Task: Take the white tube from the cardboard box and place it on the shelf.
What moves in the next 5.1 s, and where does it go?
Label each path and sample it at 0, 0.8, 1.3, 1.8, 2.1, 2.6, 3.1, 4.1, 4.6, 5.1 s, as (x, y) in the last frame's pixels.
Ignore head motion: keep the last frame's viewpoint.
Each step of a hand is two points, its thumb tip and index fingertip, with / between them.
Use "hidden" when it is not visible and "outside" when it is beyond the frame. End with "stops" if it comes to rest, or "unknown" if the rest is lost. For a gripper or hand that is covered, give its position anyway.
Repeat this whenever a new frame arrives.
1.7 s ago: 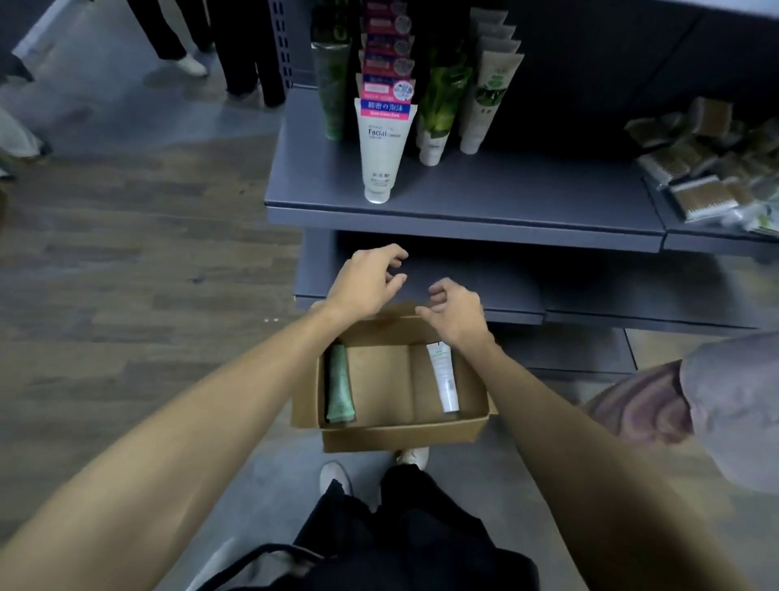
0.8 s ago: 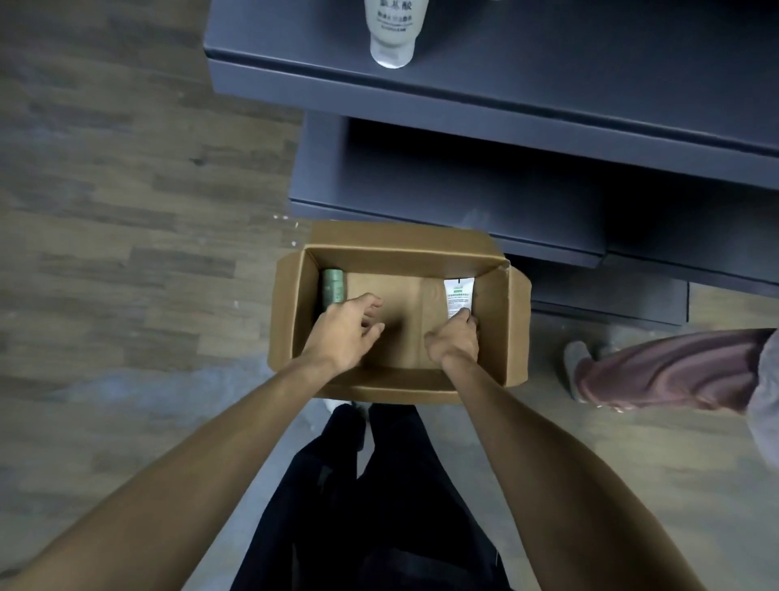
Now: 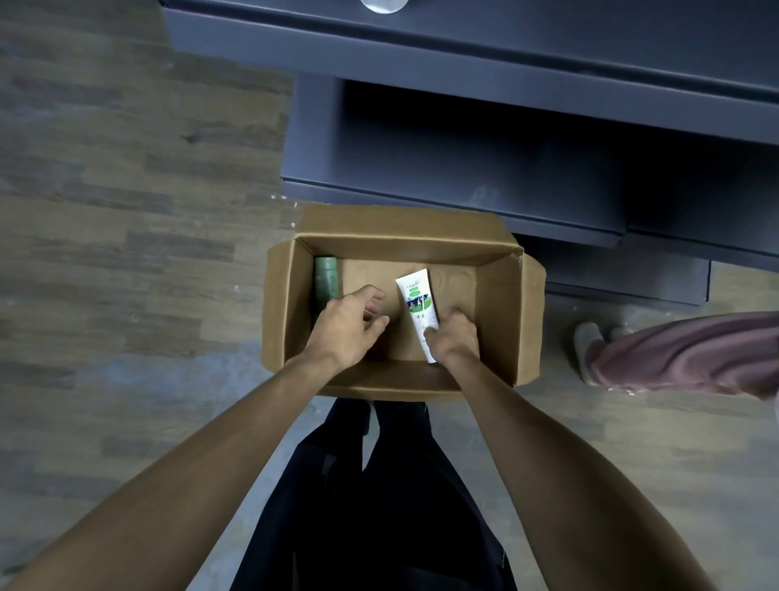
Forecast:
white tube with green label: (421, 313) (390, 275) (418, 212) (546, 10) outside outside outside outside outside outside
left hand: (385, 317)/(384, 295) (378, 269)/(372, 253) (412, 206)/(416, 184) outside outside outside outside outside outside (374, 145)/(371, 120)
right hand: (429, 328)/(440, 322) (394, 311)/(406, 283) (403, 257)/(426, 223) (530, 88)/(564, 26) outside outside outside outside outside (380, 253)/(402, 231)

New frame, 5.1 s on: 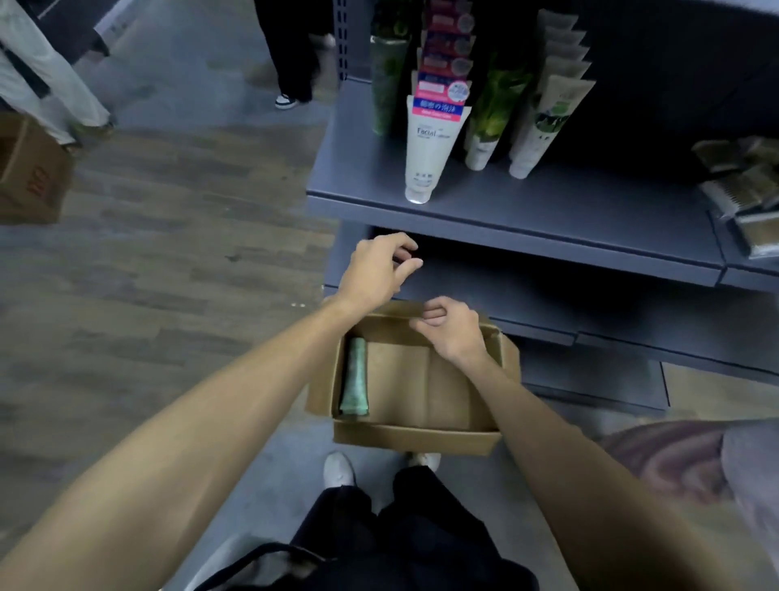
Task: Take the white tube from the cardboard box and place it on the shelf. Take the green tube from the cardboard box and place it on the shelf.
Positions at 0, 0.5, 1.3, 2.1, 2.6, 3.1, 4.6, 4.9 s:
pale green tube: (355, 377) (355, 377) (352, 374) (391, 406) (413, 344) (425, 316) (371, 147) (373, 125)
left hand: (417, 260)/(415, 249) (370, 342)/(367, 331) (354, 343)/(350, 335) (368, 346)/(363, 339) (407, 333)/(392, 327) (418, 303)/(428, 293) (366, 149)/(361, 133) (363, 118)/(360, 105)
right hand: (410, 322)/(422, 311) (379, 401)/(376, 380) (362, 378)/(344, 372) (404, 399)/(399, 388) (419, 362)/(428, 346) (421, 338)/(432, 319) (369, 171)/(376, 175) (360, 155)/(369, 159)

